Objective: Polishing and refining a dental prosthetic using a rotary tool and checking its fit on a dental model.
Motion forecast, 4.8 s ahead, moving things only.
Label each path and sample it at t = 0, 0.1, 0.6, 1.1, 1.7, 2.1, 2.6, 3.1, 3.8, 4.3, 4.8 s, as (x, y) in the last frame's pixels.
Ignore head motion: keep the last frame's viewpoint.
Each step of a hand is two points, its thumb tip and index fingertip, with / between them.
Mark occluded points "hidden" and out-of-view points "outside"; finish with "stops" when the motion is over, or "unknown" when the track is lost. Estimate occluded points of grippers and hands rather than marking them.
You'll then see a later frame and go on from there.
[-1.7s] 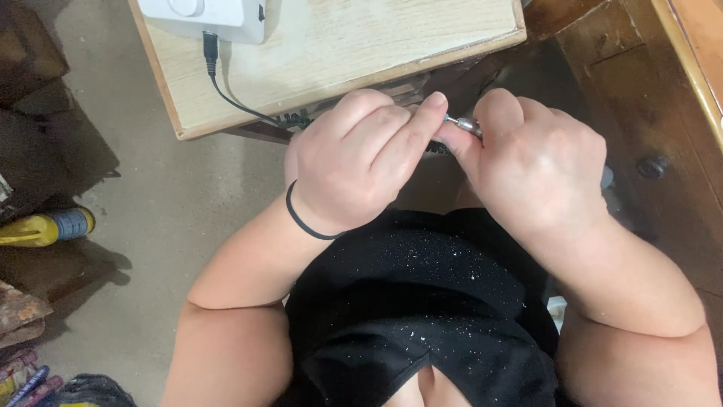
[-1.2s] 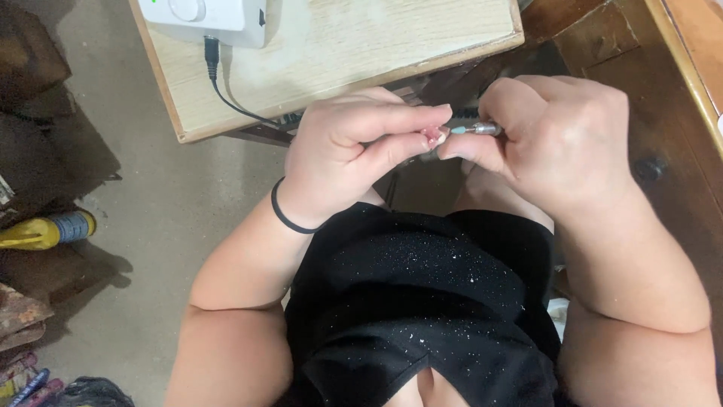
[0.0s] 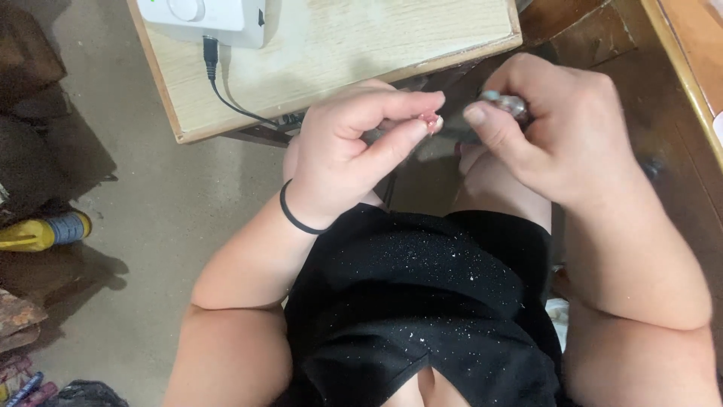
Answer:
handheld rotary tool: (514, 107) (510, 119) (501, 113) (507, 136) (511, 111) (503, 133) (476, 141) (469, 137) (470, 122) (463, 124) (458, 124)
small pink dental prosthetic: (432, 122) (433, 117) (440, 133) (448, 148) (426, 122) (429, 123) (444, 132) (442, 126) (441, 117) (437, 116) (435, 109)
left hand: (428, 125)/(440, 104) (428, 117)/(440, 103) (436, 118)/(448, 101) (446, 166)/(454, 119) (430, 140)/(431, 102) (432, 146)/(430, 105) (440, 133)/(438, 124) (438, 127)/(439, 121) (437, 119)/(442, 112) (438, 115)/(440, 108) (432, 111)/(436, 104)
right hand: (463, 117)/(483, 113) (454, 128)/(456, 106) (445, 111)/(447, 113) (452, 144)/(448, 143) (472, 99)/(481, 125) (462, 134)/(473, 146) (439, 158)/(468, 151) (444, 149)/(472, 156) (441, 139)/(472, 143) (442, 139)/(471, 144) (435, 134)/(461, 136)

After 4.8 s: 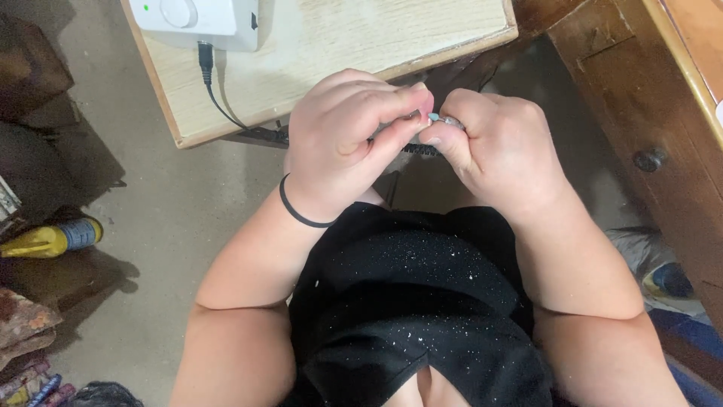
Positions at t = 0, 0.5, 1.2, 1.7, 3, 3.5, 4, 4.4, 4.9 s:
handheld rotary tool: (452, 122) (476, 87) (388, 39) (330, 7) stops
small pink dental prosthetic: (425, 107) (427, 110) hidden hidden hidden outside outside outside outside
left hand: (422, 110)/(425, 103) (429, 118)/(429, 109) (248, 59)/(251, 59) (291, 47)/(279, 46) outside unknown
right hand: (427, 133)/(455, 134) (447, 83)/(473, 103) outside (290, 11)/(301, 32) outside outside outside outside outside

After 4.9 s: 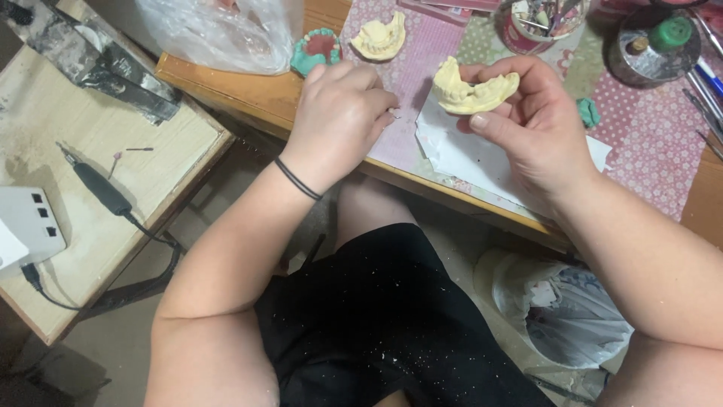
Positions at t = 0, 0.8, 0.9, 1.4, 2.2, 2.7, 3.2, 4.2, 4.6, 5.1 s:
small pink dental prosthetic: (392, 114) (471, 104) (472, 102) (478, 97) (484, 104) (490, 106) (490, 114) (485, 112) stops
yellow plaster dental model: (472, 90) (490, 80) (492, 79) (489, 103) (496, 104) (503, 73) (499, 80) (496, 81) stops
left hand: (393, 113)/(394, 102) (470, 98)/(479, 87) (470, 95)/(479, 85) (492, 148)/(480, 81) (479, 128)/(484, 84) (482, 114)/(497, 99) (493, 124)/(495, 102) (482, 109)/(489, 86) (485, 110)/(486, 89) (486, 113)/(477, 94)
right hand: (471, 121)/(485, 80) (476, 120)/(495, 90) (477, 124)/(496, 89) (477, 137)/(489, 95) (475, 141)/(490, 100) (485, 125)/(512, 97) (486, 131)/(514, 106) stops

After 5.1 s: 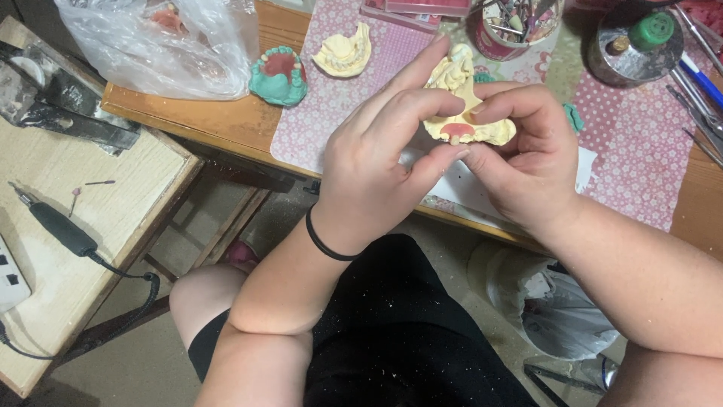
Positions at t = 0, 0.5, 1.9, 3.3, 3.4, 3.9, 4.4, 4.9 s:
handheld rotary tool: (60, 226) (60, 226) outside outside outside outside outside outside
small pink dental prosthetic: (458, 131) (449, 121) hidden (69, 303) (72, 305) (34, 316) (50, 321) (56, 322)
yellow plaster dental model: (467, 105) (450, 99) (25, 241) stops
left hand: (463, 131)/(451, 113) (445, 119)/(445, 109) (39, 300)/(59, 295) (67, 316)/(51, 297) (71, 316)/(57, 296) (46, 319)/(18, 306) (62, 322)/(37, 310) (66, 321)/(44, 312)
right hand: (461, 146)/(486, 117) (447, 140)/(465, 106) (84, 234)/(69, 212) (78, 300)/(90, 294) (84, 301)/(94, 297) (89, 291)/(98, 283) (69, 321)/(122, 288) (75, 323)/(127, 290)

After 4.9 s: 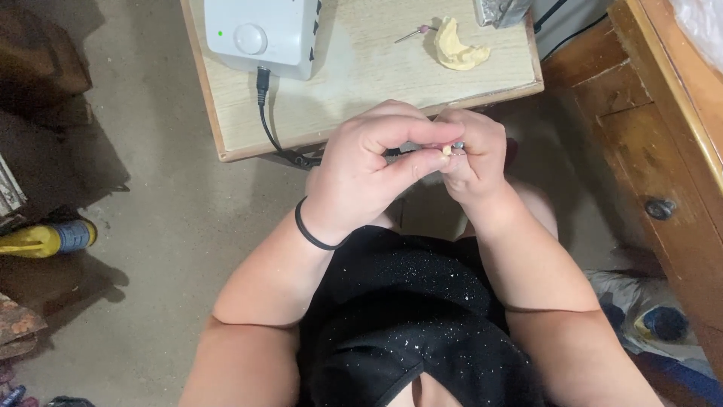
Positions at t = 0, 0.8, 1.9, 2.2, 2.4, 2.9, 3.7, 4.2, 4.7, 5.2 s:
handheld rotary tool: (459, 148) (454, 143) (449, 140) (451, 140) (450, 141) (452, 140) (453, 141) (455, 147) (496, 136) (489, 137)
small pink dental prosthetic: (446, 149) (442, 144) (440, 139) (440, 139) (440, 141) (441, 140) (443, 141) (445, 147) (445, 129) (443, 145)
left hand: (448, 155)/(456, 134) (444, 151)/(452, 129) (444, 146)/(449, 125) (444, 148)/(448, 127) (443, 148)/(448, 128) (442, 148)/(447, 128) (444, 148)/(449, 130) (447, 152)/(454, 133) (436, 141)/(444, 112) (437, 146)/(443, 131)
right hand: (447, 161)/(437, 154) (436, 147)/(434, 154) (439, 142)/(432, 146) (436, 145)/(442, 152) (434, 143)/(443, 154) (438, 145)/(445, 153) (439, 145)/(447, 153) (443, 155)/(450, 155) (451, 127)/(450, 127) (449, 136)/(448, 132)

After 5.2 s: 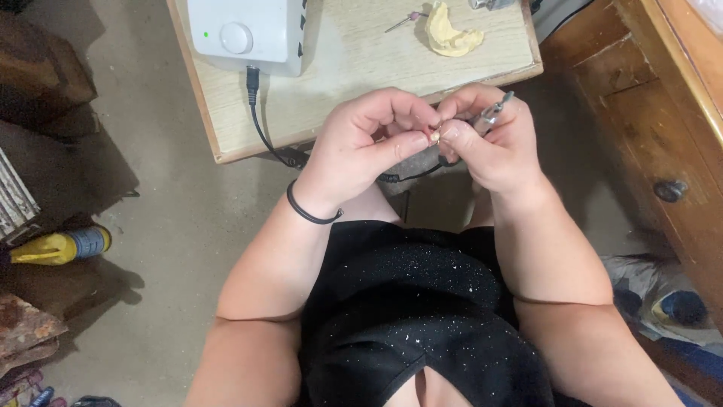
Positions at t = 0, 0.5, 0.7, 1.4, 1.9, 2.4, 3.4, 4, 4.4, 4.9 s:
handheld rotary tool: (483, 123) (478, 121) (476, 116) (478, 125) (467, 126) (476, 112) (474, 130) (471, 130) stops
small pink dental prosthetic: (435, 135) (437, 135) (439, 134) (428, 125) (429, 115) (421, 110) (446, 136) stops
left hand: (428, 136)/(434, 120) (433, 143)/(446, 114) (438, 149)/(450, 116) (430, 127)/(434, 106) (427, 120)/(426, 111) (428, 124)/(428, 102) (445, 143)/(444, 127) (449, 143)/(445, 128) (448, 144)/(444, 128) (449, 150)/(444, 131)
right hand: (442, 125)/(441, 120) (445, 129)/(440, 130) (443, 123)/(441, 125) (446, 130)/(442, 126) (441, 119)/(436, 121) (450, 121)/(451, 110) (445, 145)/(463, 140) (449, 144)/(461, 138) (446, 149)/(464, 143) (447, 155)/(460, 144)

